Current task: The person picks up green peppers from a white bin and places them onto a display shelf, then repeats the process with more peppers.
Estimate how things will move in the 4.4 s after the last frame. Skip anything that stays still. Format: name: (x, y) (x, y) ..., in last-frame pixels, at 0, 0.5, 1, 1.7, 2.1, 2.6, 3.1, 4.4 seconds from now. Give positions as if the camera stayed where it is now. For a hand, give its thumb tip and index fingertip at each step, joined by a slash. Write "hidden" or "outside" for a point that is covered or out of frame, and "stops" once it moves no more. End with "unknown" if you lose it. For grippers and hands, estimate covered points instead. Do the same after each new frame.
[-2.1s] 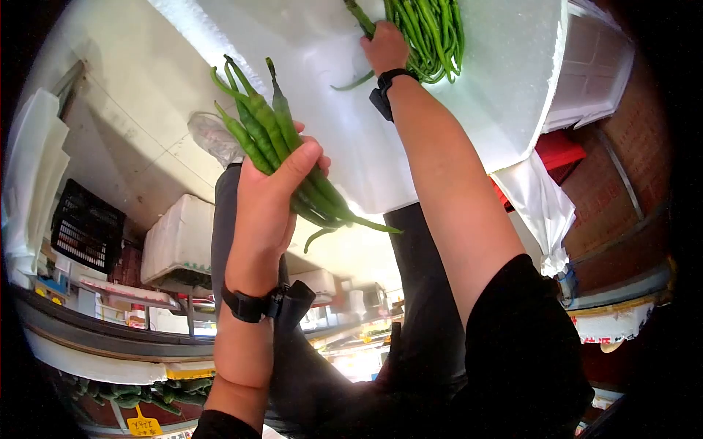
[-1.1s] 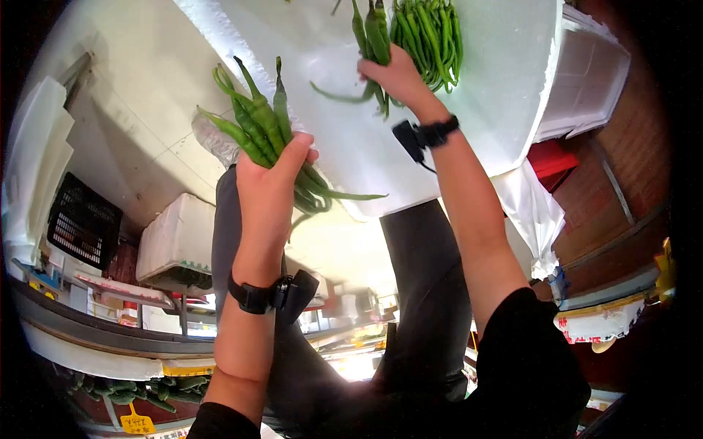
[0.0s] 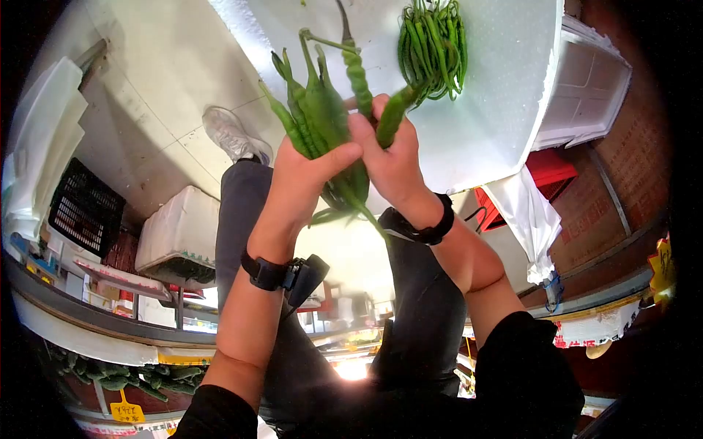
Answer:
bunch of green peppers: (327, 130) (299, 131) (319, 144) (314, 142) (323, 150) (314, 170) (304, 167) (307, 158)
bunch of green peppers: hidden hidden hidden hidden hidden hidden (424, 32) (439, 32)
left hand: (357, 146)/(347, 115) (327, 137)/(315, 123) (333, 146)/(334, 124) (339, 148)/(331, 124) (345, 175)/(328, 105) (321, 178)/(329, 111) (293, 183)/(322, 113) (301, 163)/(328, 111)
right hand: (354, 116)/(351, 111) (431, 142)/(450, 80) (348, 157)/(355, 117) (357, 158)/(359, 135) (352, 182)/(353, 162) (402, 76)/(399, 82) (407, 43)/(419, 37) (425, 41)/(441, 36)

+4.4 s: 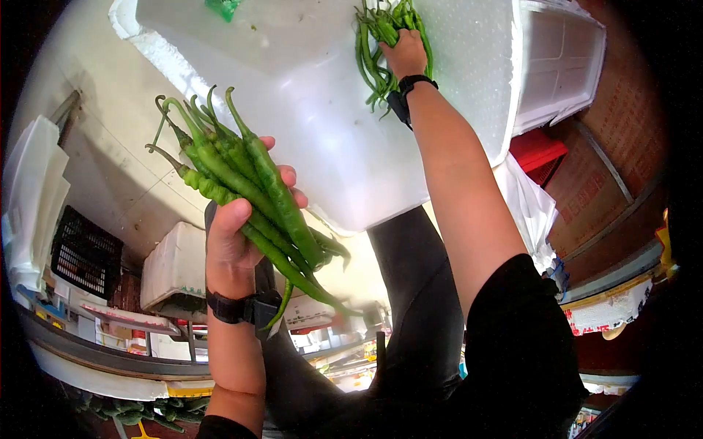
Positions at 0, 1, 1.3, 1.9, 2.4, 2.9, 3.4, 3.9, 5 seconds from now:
bunch of green peppers: (250, 195) (245, 194) (248, 230) hidden hidden outside (549, 436) (560, 429) (579, 415)
bunch of green peppers: (395, 31) (409, 30) (425, 37) hidden outside (551, 423) (591, 345) (583, 361) (577, 414)
left hand: (239, 204)/(270, 141) (234, 203)/(266, 142) (236, 239)/(262, 167) unknown
right hand: (383, 43)/(399, 34) (400, 32)/(413, 29) (414, 41)/(425, 41) unknown

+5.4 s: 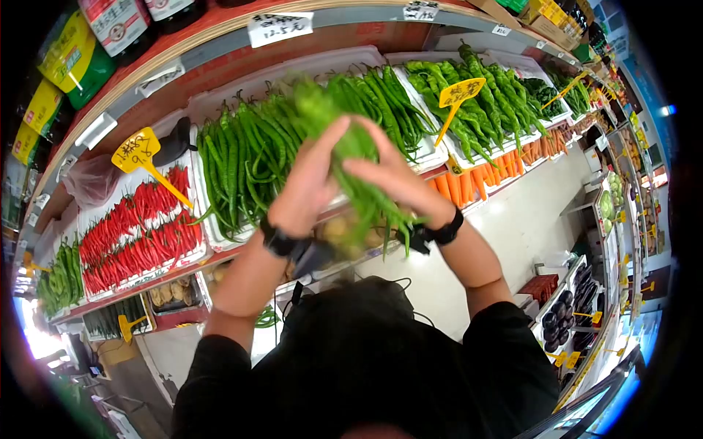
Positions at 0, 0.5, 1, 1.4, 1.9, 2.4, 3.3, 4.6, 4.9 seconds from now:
bunch of green peppers: (349, 159) (364, 114) (368, 110) (380, 114) (380, 114) (380, 114) (380, 114) hidden hidden
left hand: (341, 119)/(349, 117) (357, 93)/(344, 94) (358, 96)/(333, 78) (401, 161)/(404, 159) (528, 311)/(519, 287) outside/(422, 426) (377, 142)/(384, 125) (261, 319)/(259, 312) (259, 406)/(255, 405)
right hand: (345, 165)/(359, 118) (366, 101)/(378, 79) (386, 94)/(388, 88) (524, 202)/(522, 189) (616, 209)/(611, 200) (592, 189)/(588, 187) (404, 115)/(400, 109) (391, 225)/(391, 227) (330, 320)/(328, 320)

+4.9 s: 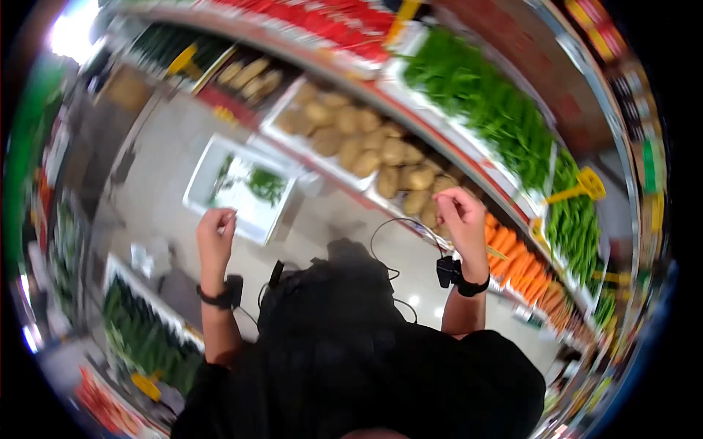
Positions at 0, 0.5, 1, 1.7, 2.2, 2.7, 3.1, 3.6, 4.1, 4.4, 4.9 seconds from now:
bunch of green peppers: hidden hidden hidden hidden (257, 181) (254, 182) (227, 186) (213, 207) (208, 207) stops
left hand: (232, 218)/(231, 213) (192, 284)/(194, 278) (208, 236)/(205, 232) (237, 201)/(238, 200) (225, 206)/(226, 205) (223, 204)/(225, 203) (216, 200)/(218, 200) (208, 202)/(211, 201) stops
right hand: (439, 199)/(434, 198) (284, 231)/(283, 228) (259, 182)/(261, 185) (255, 189)/(256, 188) (256, 186)/(259, 184) (251, 184)/(255, 180) (226, 188)/(228, 190) (223, 207)/(224, 208) (237, 200)/(242, 198) (254, 199)/(258, 193) (255, 202)/(259, 199)

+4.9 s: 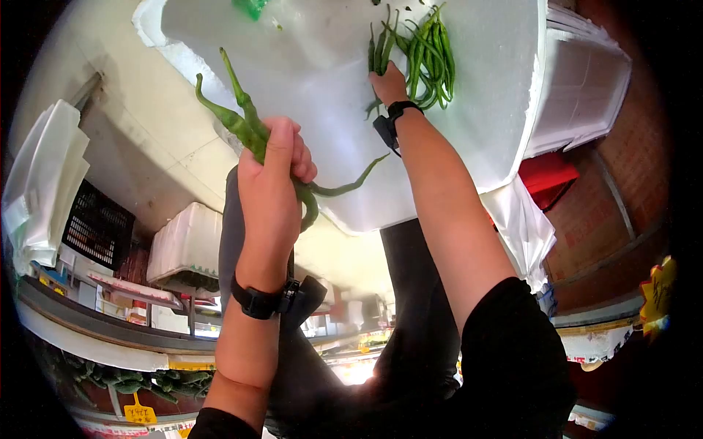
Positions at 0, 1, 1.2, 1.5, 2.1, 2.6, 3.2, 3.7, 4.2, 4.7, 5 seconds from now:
bunch of green peppers: (267, 148) (275, 159) (262, 159) (267, 156) (316, 156) (286, 173) (309, 172) (289, 164) (304, 153) (318, 161) (319, 160)
left hand: (284, 118)/(292, 131) (285, 127)/(299, 132) (273, 125)/(284, 129) (283, 128)/(290, 132) (353, 165)/(339, 148) (302, 145)/(294, 131) (340, 160)/(328, 146) (313, 130)/(303, 125) (336, 148)/(307, 116) (343, 157)/(324, 129) (348, 158)/(330, 130)
right hand: (370, 74)/(379, 71) (372, 91)/(381, 87) (359, 82)/(371, 76) (350, 74)/(358, 67) (335, 210)/(319, 180) (406, 71)/(406, 68) (407, 65)/(416, 62) (381, 122)/(378, 110) (352, 195)/(343, 163) (432, 61)/(446, 59) (439, 61)/(443, 63)

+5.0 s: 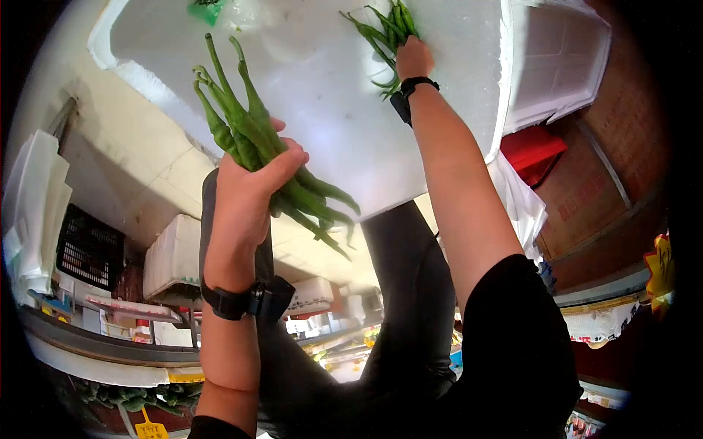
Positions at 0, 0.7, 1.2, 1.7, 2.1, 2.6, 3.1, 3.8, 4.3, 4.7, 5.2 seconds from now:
bunch of green peppers: (269, 157) (268, 153) (269, 150) (262, 150) (261, 153) (268, 169) (349, 357) hidden outside outside (529, 430)
bunch of green peppers: (406, 35) (407, 34) (403, 29) (401, 31) (400, 32) (403, 40) (564, 209) hidden (509, 433) (537, 395) (556, 356)
left hand: (297, 151)/(280, 125) (293, 146)/(276, 124) (294, 141)/(278, 121) (287, 141)/(272, 122) (287, 145)/(271, 124) (290, 155)/(275, 131) (380, 356)/(363, 306) unknown
right hand: (405, 43)/(410, 45) (397, 40)/(408, 42) (397, 31)/(407, 28) (400, 38)/(408, 35) (397, 37)/(407, 32) (396, 36)/(413, 29) (570, 190)/(559, 177) unknown

